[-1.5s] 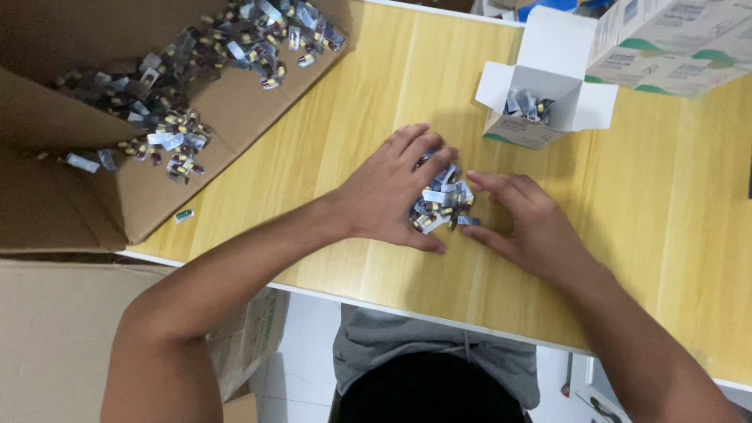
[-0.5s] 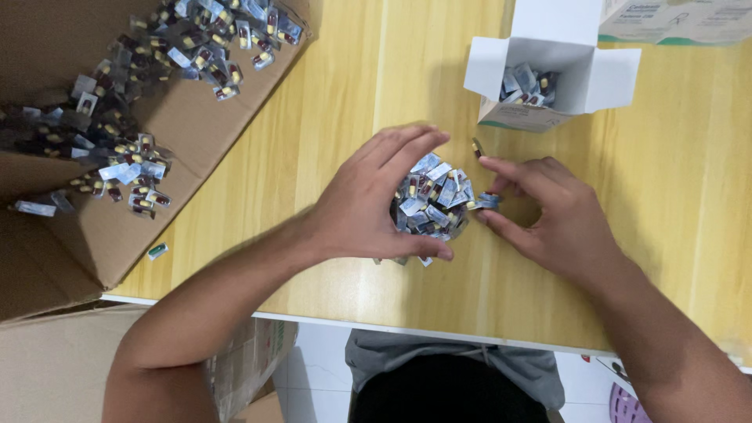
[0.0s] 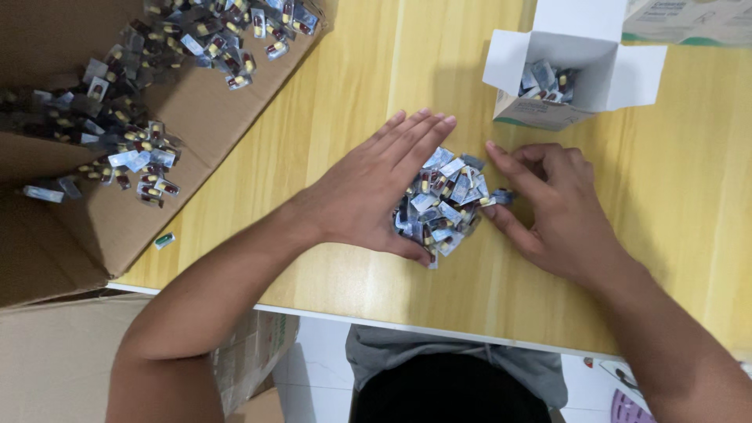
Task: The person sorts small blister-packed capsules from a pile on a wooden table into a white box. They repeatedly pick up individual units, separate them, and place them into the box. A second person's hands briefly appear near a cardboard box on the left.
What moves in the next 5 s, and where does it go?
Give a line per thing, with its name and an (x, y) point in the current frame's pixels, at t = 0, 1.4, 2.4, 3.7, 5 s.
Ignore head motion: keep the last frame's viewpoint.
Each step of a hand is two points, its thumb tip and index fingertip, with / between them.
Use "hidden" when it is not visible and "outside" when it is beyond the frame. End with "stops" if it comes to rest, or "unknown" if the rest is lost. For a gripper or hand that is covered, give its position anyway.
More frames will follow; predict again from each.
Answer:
blister-packed capsule: (499, 197) (581, 154) stops
blister-packed capsule: hidden hidden (483, 222) (504, 233) (548, 156)
left hand: (428, 266)/(448, 117) (443, 271)/(486, 199) (441, 277)/(470, 210) (441, 272)/(468, 201) (430, 301)/(486, 189)
right hand: (490, 212)/(490, 148) (506, 218)/(508, 193) (499, 238)/(501, 214) (528, 258)/(529, 246) (519, 247)/(516, 230)

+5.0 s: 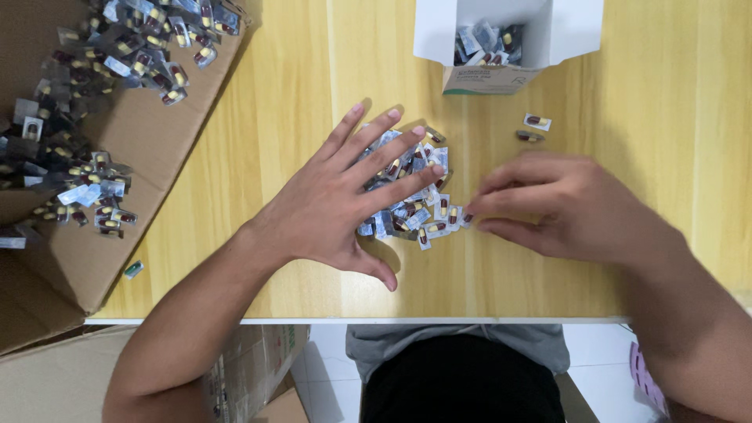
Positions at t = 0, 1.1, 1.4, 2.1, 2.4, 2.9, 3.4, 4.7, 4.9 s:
blister-packed capsule: (537, 121) (556, 114) stops
blister-packed capsule: (468, 217) (548, 147) stops
blister-packed capsule: hidden (444, 210) (444, 210) (446, 219) (525, 144) stops
blister-packed capsule: hidden hidden hidden hidden hidden hidden (467, 219) (519, 195) (527, 191)
left hand: (396, 298)/(437, 175) (400, 278)/(427, 170) (398, 279)/(426, 171) (399, 274)/(425, 168) stops
right hand: (481, 230)/(474, 213) (531, 150)/(526, 133) (481, 233)/(474, 218) (460, 224)/(464, 214) (463, 211)/(466, 200) (449, 240)/(443, 228) (462, 239)/(471, 219) (481, 212)/(466, 206) (441, 272)/(431, 263)

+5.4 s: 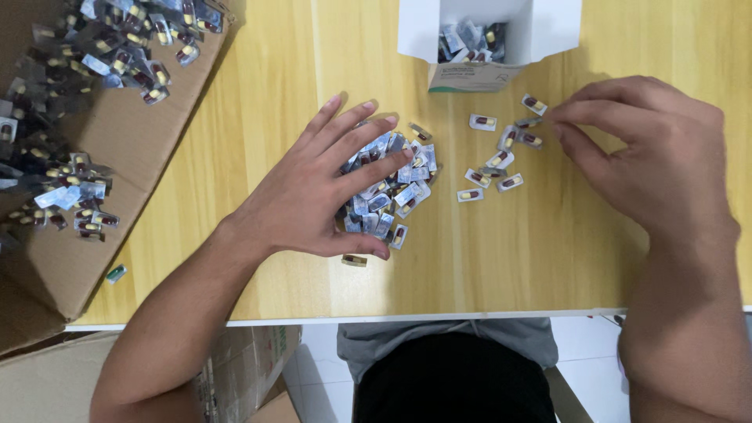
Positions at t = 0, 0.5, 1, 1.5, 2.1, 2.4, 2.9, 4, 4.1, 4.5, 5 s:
blister-packed capsule: (533, 105) (533, 105) (536, 100) (546, 87) (546, 87) (546, 87) (546, 87) hidden hidden hidden hidden
blister-packed capsule: (483, 122) (483, 122) (483, 122) (479, 123) (518, 104) (518, 104) (518, 104) hidden hidden hidden hidden
blister-packed capsule: (510, 182) (510, 182) (510, 182) (510, 182) (510, 182) (510, 182) (502, 156) hidden hidden hidden hidden
blister-packed capsule: (470, 195) (470, 195) (470, 195) (470, 195) (470, 195) (470, 195) (470, 195) (499, 162) hidden hidden hidden
handful of blister-packed capsules: hidden hidden hidden hidden hidden hidden hidden (525, 131) (519, 132) (525, 138) (541, 139)
right hand: (560, 123)/(562, 115) (532, 129)/(537, 114) (544, 97)/(544, 83) (503, 144)/(492, 126) (530, 158)/(522, 134) (516, 151)/(512, 138) (516, 171)/(509, 155) (484, 177)/(520, 90) (486, 160)/(507, 104) (505, 122)/(502, 113) (515, 151)/(521, 110)

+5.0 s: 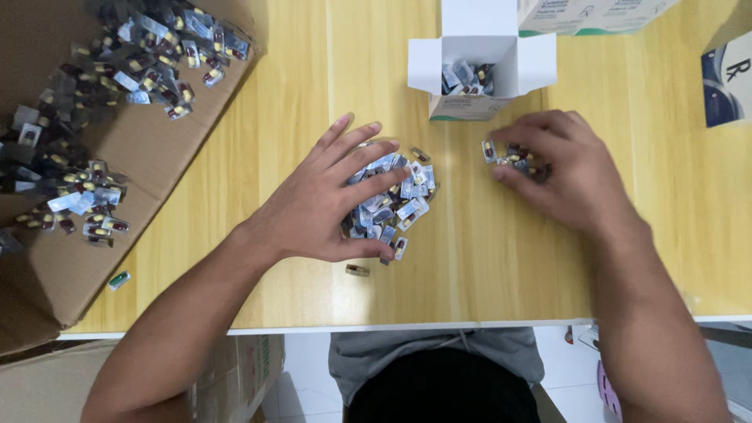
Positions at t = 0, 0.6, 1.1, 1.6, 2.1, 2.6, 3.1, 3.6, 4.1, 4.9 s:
handful of blister-packed capsules: (521, 162) (528, 162) (501, 171) (534, 176) (531, 43) (473, 74) hidden hidden hidden hidden
few blister-packed capsules: hidden hidden hidden (476, 177) (476, 177) (476, 177) (486, 181) (494, 182) (498, 184) hidden
left hand: (393, 258)/(406, 174) (397, 251)/(406, 170) (396, 252)/(402, 171) (394, 248)/(399, 172) (392, 248)/(397, 166) (392, 248)/(398, 163) (393, 246)/(398, 162) (391, 246)/(397, 165) (395, 247)/(399, 166) (389, 249)/(405, 156)
right hand: (499, 173)/(502, 138) (524, 185)/(549, 119) (485, 189)/(497, 141) (520, 175)/(511, 163) (501, 47)/(490, 20) (528, 170)/(539, 150) (471, 193)/(471, 172) (480, 195)/(487, 175) (489, 194)/(488, 172) (466, 140)/(476, 134)

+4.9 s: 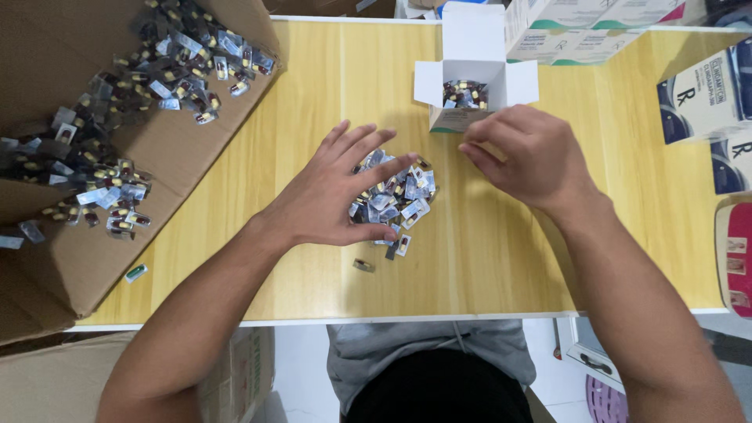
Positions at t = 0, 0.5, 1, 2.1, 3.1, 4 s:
blister-packed capsule: hidden hidden (437, 159) (489, 95) stops
left hand: (396, 242)/(412, 158) (401, 254)/(422, 166) (398, 262)/(421, 181) (396, 263)/(416, 188) (396, 261)/(413, 187) (396, 261)/(410, 188)
right hand: (465, 146)/(474, 140) (436, 195)/(425, 176) (433, 191)/(433, 169) (425, 172)/(410, 149) (434, 169)/(423, 148) (448, 174)/(449, 164)

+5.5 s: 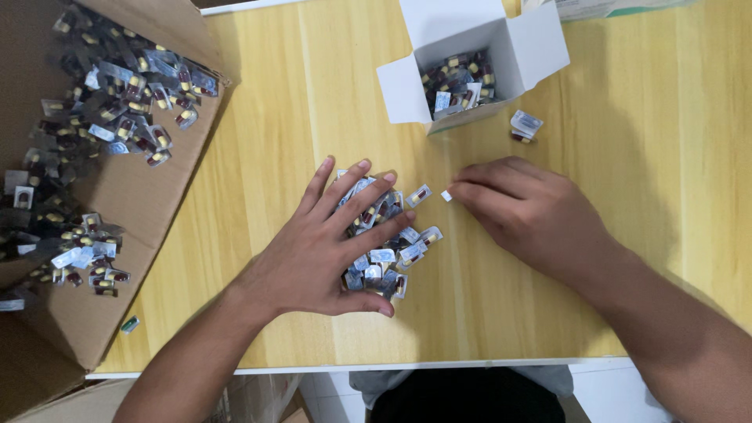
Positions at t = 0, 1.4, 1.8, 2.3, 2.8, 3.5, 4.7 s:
blister-packed capsule: (448, 195) hidden hidden hidden (530, 160) stops
blister-packed capsule: (430, 236) (430, 236) (430, 236) (430, 236) (430, 236) (425, 236) (503, 176)
left hand: (394, 316)/(409, 220) (393, 315)/(406, 221) (394, 317)/(407, 222) (394, 318)/(409, 221) (392, 316)/(407, 221) (390, 329)/(414, 238) (393, 321)/(402, 234)
right hand: (474, 205)/(459, 191) (481, 226)/(469, 212) (504, 184)/(496, 164) (519, 167)/(515, 148) (465, 211)/(437, 193) (433, 247)/(429, 230) (431, 266)/(420, 245)

